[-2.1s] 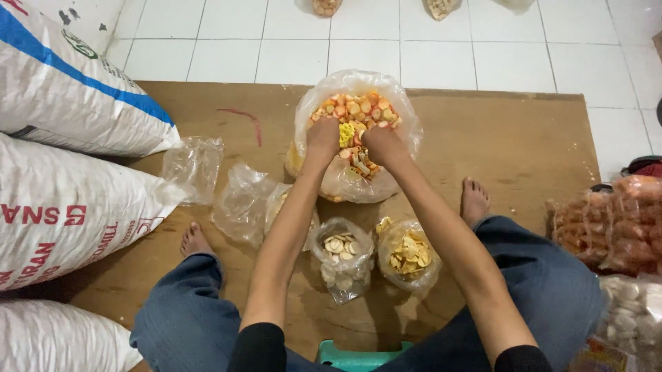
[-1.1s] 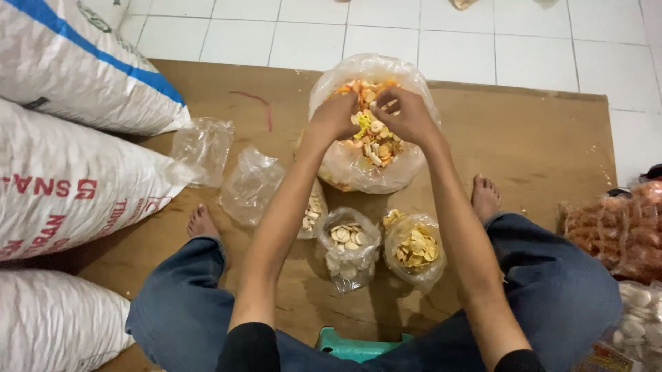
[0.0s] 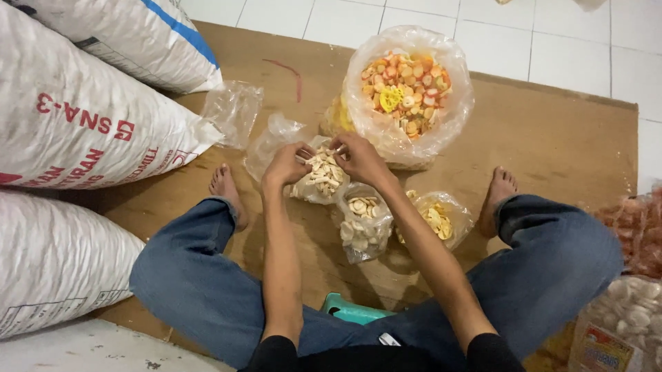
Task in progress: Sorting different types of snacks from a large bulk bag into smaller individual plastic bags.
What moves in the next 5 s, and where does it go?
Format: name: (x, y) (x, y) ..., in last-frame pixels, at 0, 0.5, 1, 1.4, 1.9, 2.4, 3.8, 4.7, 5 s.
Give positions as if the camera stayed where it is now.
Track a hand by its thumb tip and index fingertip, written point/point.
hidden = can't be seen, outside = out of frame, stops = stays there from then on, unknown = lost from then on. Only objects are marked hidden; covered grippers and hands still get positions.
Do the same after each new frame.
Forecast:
handful of pale crackers: hidden hidden hidden hidden hidden hidden (411, 56) (321, 144) (323, 148)
left hand: (310, 169)/(314, 155) (308, 171)/(310, 160) (318, 167)/(316, 159) (325, 169)/(322, 164) (345, 145)/(344, 141) (395, 86)/(399, 81) (400, 58)/(402, 63) (313, 155)/(313, 143) (318, 163)/(317, 152)
right hand: (334, 159)/(332, 148) (336, 158)/(329, 152) (330, 161)/(324, 153) (338, 161)/(329, 154) (383, 118)/(378, 105) (417, 87)/(421, 82) (422, 65)/(420, 60) (329, 150)/(328, 141) (330, 153)/(327, 146)

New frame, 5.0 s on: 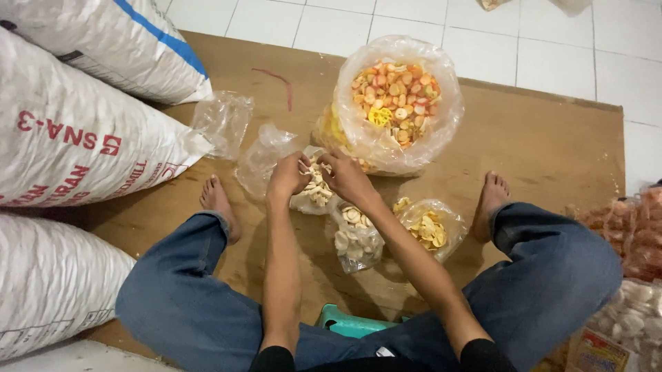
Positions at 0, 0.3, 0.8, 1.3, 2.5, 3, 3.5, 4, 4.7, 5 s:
clear plastic bag: (262, 159) (262, 159) (262, 159) (260, 160) (339, 113) (424, 198) (498, 178) (448, 195) (415, 189) (412, 193)
left hand: (310, 179)/(309, 168) (310, 180)/(308, 169) (310, 182)/(308, 169) (300, 147)/(295, 140) (300, 106)/(309, 98) (386, 150)/(383, 164) (405, 207)/(395, 206) (410, 233)/(410, 227) (433, 212)/(430, 201) (410, 212)/(415, 192)
right hand: (322, 171)/(318, 164) (323, 171)/(319, 164) (322, 168)/(314, 159) (332, 161)/(327, 151) (383, 118)/(430, 51) (491, 168)/(487, 143) (565, 163)/(558, 148) (487, 167)/(495, 154) (439, 161)/(446, 154) (440, 169)/(454, 158)

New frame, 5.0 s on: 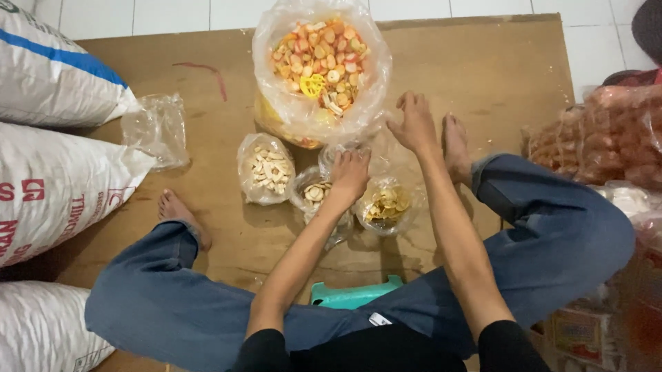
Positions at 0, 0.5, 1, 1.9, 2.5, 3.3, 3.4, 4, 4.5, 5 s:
handful of orange round crackers: hidden hidden hidden (315, 39) (313, 40) (317, 45) (318, 42) (328, 44) (358, 103) (365, 139)
left hand: (367, 176)/(367, 154) (361, 180)/(356, 175) (367, 171)/(361, 162) (316, 59)/(311, 41) (310, 46)/(318, 38) (317, 53)/(319, 46) (317, 51)/(319, 41) (324, 54)/(322, 41) (359, 111)/(360, 97) (362, 146)/(363, 134)
right hand: (384, 125)/(396, 110) (358, 153)/(356, 144) (391, 127)/(384, 127) (327, 48)/(319, 33) (316, 48)/(315, 39) (316, 55)/(318, 46) (317, 50)/(318, 40) (332, 50)/(330, 32) (360, 109)/(363, 94) (372, 141)/(375, 133)

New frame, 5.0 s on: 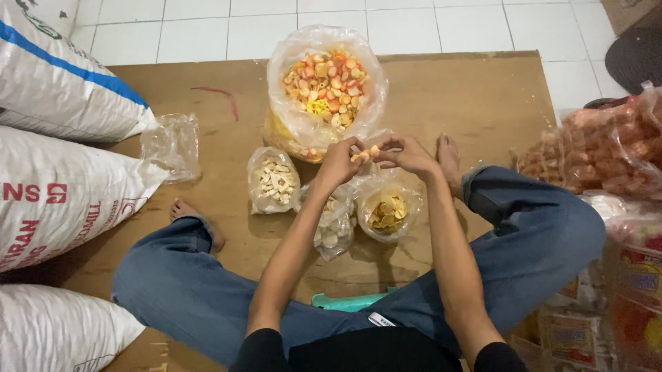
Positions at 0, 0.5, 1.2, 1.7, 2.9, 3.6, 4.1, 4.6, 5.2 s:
handful of orange round crackers: (366, 154) (363, 160) (364, 157) (363, 159) (366, 155) (363, 163) (360, 168) stops
left hand: (364, 160)/(365, 150) (364, 163)/(366, 155) (365, 161)/(365, 154) (366, 160)/(366, 154) (364, 160)/(368, 147) (368, 156)/(369, 144) (337, 99)/(339, 90) (336, 80)/(335, 69) (332, 81)/(337, 74)
right hand: (373, 155)/(376, 149) (372, 161)/(368, 151) (379, 154)/(375, 148) (371, 160)/(368, 151) (368, 160)/(369, 148) (381, 144)/(379, 131) (352, 91)/(351, 80) (343, 90)/(340, 66) (340, 90)/(338, 67)

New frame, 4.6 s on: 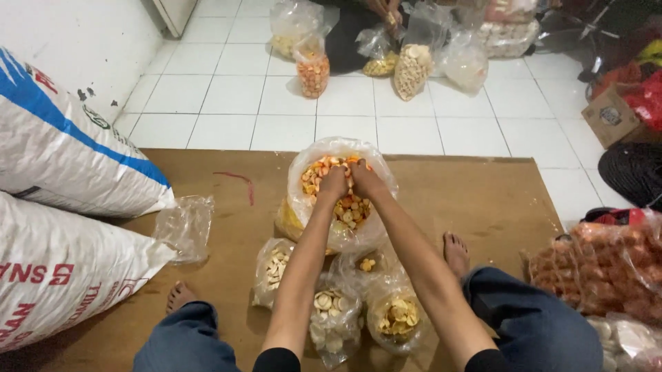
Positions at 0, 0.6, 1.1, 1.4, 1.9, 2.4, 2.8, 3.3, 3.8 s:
handful of red-orange round crackers: hidden hidden (347, 176) (346, 171) (360, 200) (374, 252) (381, 264) (376, 271) (376, 272)
left hand: (347, 181)/(347, 170) (344, 181)/(349, 175) (346, 183)/(348, 174) (349, 177)/(348, 172) (357, 202)/(358, 195) (373, 256)/(374, 248) (375, 271)/(375, 265) (376, 274)/(375, 267) (373, 278)/(376, 269)
right hand: (354, 190)/(351, 168) (350, 188)/(350, 167) (348, 188)/(349, 172) (345, 177)/(345, 168) (362, 204)/(360, 193) (380, 253)/(376, 245) (388, 259)/(389, 251) (384, 271)/(381, 263) (384, 273)/(381, 266)

